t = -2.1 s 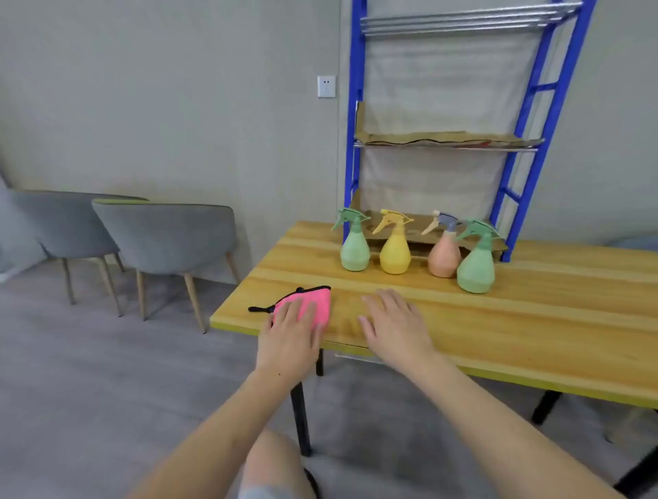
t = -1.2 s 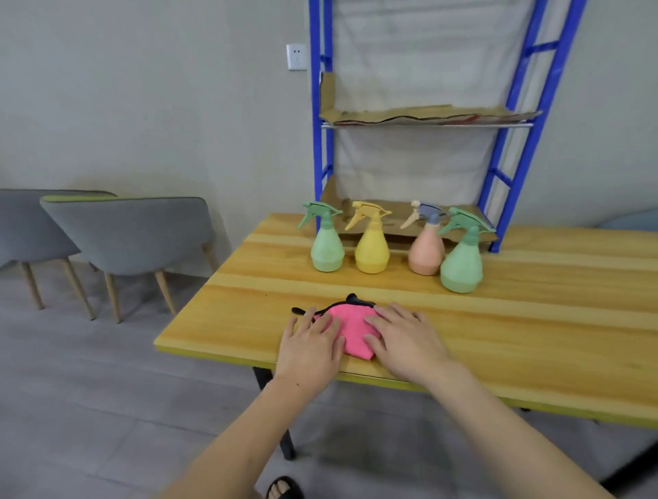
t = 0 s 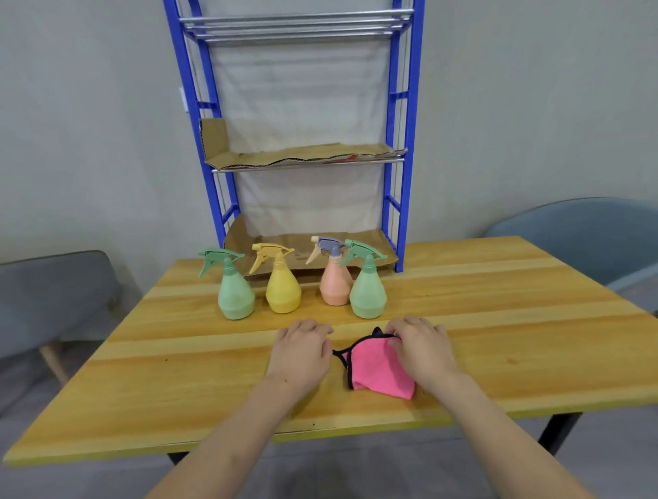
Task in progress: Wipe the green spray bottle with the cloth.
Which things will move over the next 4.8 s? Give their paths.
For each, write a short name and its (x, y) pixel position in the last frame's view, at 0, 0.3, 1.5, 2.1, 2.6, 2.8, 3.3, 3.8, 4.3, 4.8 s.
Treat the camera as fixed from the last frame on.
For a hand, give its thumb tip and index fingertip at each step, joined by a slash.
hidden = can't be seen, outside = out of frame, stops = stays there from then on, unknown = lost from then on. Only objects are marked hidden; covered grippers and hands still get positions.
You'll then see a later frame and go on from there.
pink cloth with black trim: (378, 366) (381, 348) (382, 338) (369, 349) (359, 344) (348, 336) (339, 345) (345, 349) (344, 351) (337, 348)
green spray bottle: (367, 285) (367, 285) (355, 294) (313, 336) (309, 339) stops
left hand: (326, 335)/(331, 325) (326, 292)/(328, 281) (340, 249)/(345, 250) (285, 281)/(293, 280) (278, 287)/(282, 286) stops
right hand: (392, 334)/(387, 330) (403, 309)/(395, 306) (384, 299)/(377, 298) (351, 280)/(352, 275) (340, 282)/(332, 280) (326, 271)/(314, 265) (296, 282)/(289, 280) (316, 295)/(312, 294) (319, 296)/(313, 294) (294, 291)/(289, 287)

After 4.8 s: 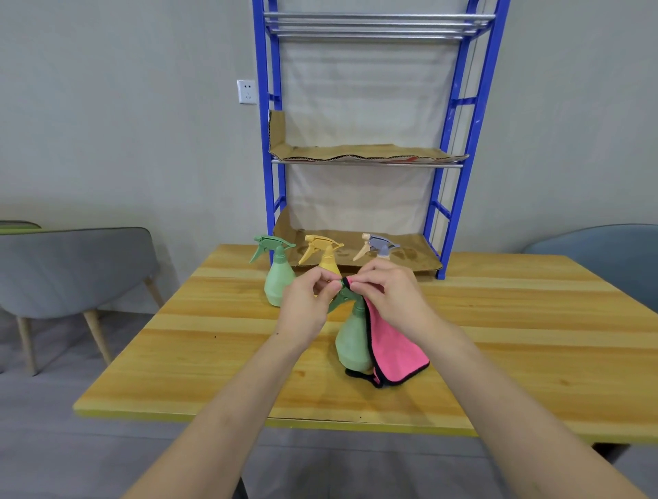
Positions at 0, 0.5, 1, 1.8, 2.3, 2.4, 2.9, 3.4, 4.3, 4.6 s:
pink cloth with black trim: (392, 346) (398, 351) (400, 317) (396, 345) (389, 354) (391, 354) (390, 354) (388, 361) (396, 354) (396, 354)
right hand: (352, 285)/(347, 281) (380, 294)/(374, 292) (403, 243)/(392, 242) (360, 297)/(363, 285) (348, 291)/(353, 299) (353, 292)/(352, 296) (348, 298)/(357, 295) (350, 302)/(356, 288) (369, 304)/(362, 290) (365, 307)/(363, 294)

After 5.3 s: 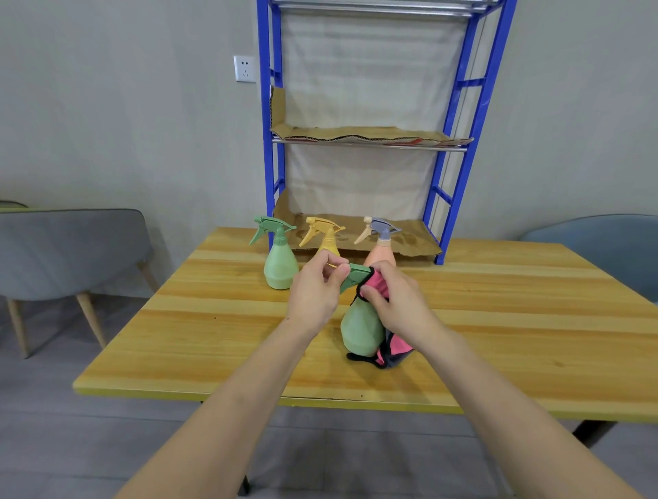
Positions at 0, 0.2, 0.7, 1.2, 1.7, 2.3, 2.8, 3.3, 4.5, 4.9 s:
pink cloth with black trim: (393, 343) (397, 336) (398, 335) (397, 340) (398, 337) (401, 333) (403, 336) (403, 323) (386, 324) (380, 331)
left hand: (345, 263)/(345, 267) (345, 263)/(346, 266) (340, 261)/(344, 263) (345, 265)/(347, 266) (345, 263)/(348, 266) (346, 259)/(350, 256) (375, 265)/(348, 249) (365, 270)/(382, 266) (365, 275)/(378, 266) (364, 276)/(377, 267)
right hand: (361, 286)/(364, 276) (375, 290)/(367, 277) (370, 284)/(367, 289) (364, 274)/(369, 293) (369, 284)/(368, 290) (393, 290)/(390, 308) (398, 293)/(391, 292) (406, 277)/(409, 267) (383, 278)/(378, 273) (378, 295)/(372, 294)

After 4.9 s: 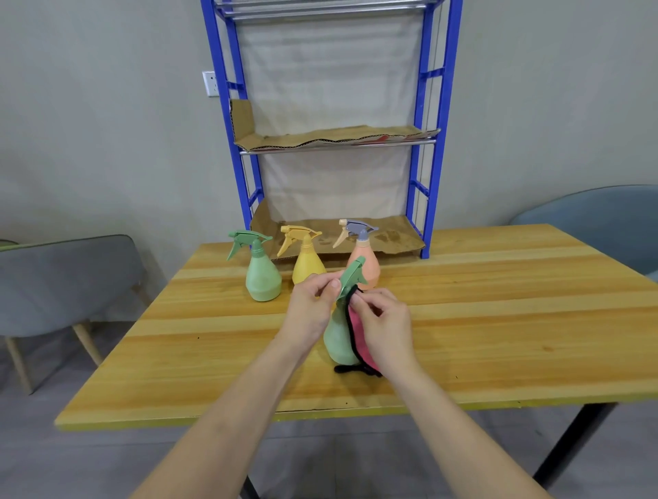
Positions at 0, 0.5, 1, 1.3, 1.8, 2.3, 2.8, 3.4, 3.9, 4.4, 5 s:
pink cloth with black trim: (359, 335) (366, 340) (366, 340) (353, 333) (359, 337) (352, 334) (350, 334) (376, 331) (369, 331) stops
left hand: (336, 281)/(349, 270) (337, 280)/(350, 269) (337, 279)/(349, 269) (335, 280)/(349, 268) (336, 278)/(348, 269) (336, 276)/(349, 269) (334, 279)/(347, 270) (343, 269)/(347, 264) (336, 267)/(346, 270) (337, 269)/(346, 264) (333, 272)/(340, 272)
right hand: (354, 299)/(348, 299) (354, 296)/(346, 299) (355, 297)/(348, 301) (353, 299)/(350, 305) (352, 302)/(348, 296) (349, 310)/(352, 309) (348, 303)/(350, 295) (390, 293)/(384, 287) (365, 287)/(351, 278) (364, 285)/(358, 291) (362, 287)/(366, 286)

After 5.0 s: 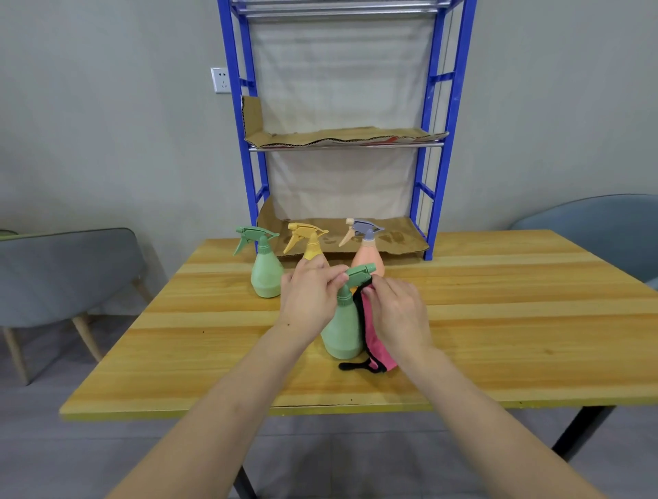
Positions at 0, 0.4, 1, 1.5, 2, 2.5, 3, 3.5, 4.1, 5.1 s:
pink cloth with black trim: (372, 333) (375, 333) (374, 341) (360, 337) (358, 330) (363, 333) (370, 333) (368, 331) (367, 343) (373, 335)
left hand: (341, 269)/(347, 270) (342, 267)/(349, 270) (343, 272)/(341, 255) (327, 303)/(331, 293) (336, 298)/(335, 296) (342, 291)/(333, 287) (341, 292)/(335, 289) (346, 302)/(336, 288) (343, 305)/(339, 291) (333, 323)/(329, 305)
right hand: (370, 285)/(373, 284) (376, 291)/(377, 290) (387, 318)/(377, 327) (368, 312)/(358, 305) (345, 312)/(348, 290) (349, 330)/(355, 307) (359, 327)/(355, 305) (354, 324)/(354, 294) (358, 312)/(349, 310) (346, 329)/(341, 302)

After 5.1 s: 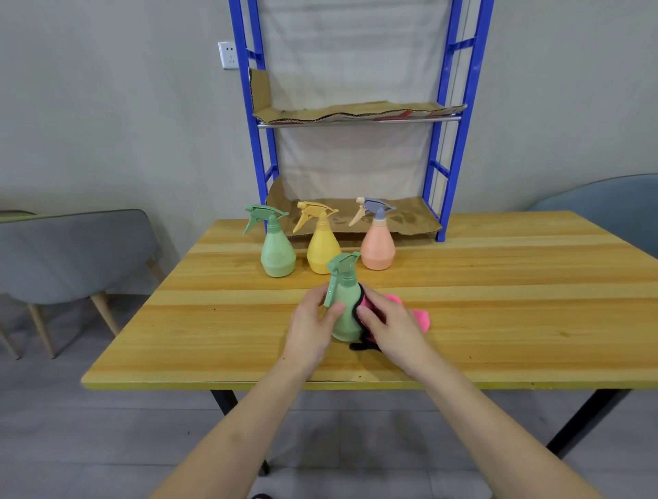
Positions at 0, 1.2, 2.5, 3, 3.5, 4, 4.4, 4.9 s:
pink cloth with black trim: (382, 314) (378, 318) (380, 325) (373, 324) (382, 315) stops
left hand: (342, 302)/(338, 284) (348, 298)/(344, 280) (350, 295)/(347, 284) (340, 298)/(344, 284) (342, 299)/(339, 283) (345, 292)/(343, 279) (345, 291)/(341, 275) (358, 280)/(351, 282)
right hand: (355, 307)/(350, 281) (361, 306)/(355, 276) (366, 301)/(354, 279) (358, 304)/(351, 278) (360, 318)/(358, 288) (357, 315)/(356, 283) (358, 303)/(356, 282) (364, 323)/(366, 287)

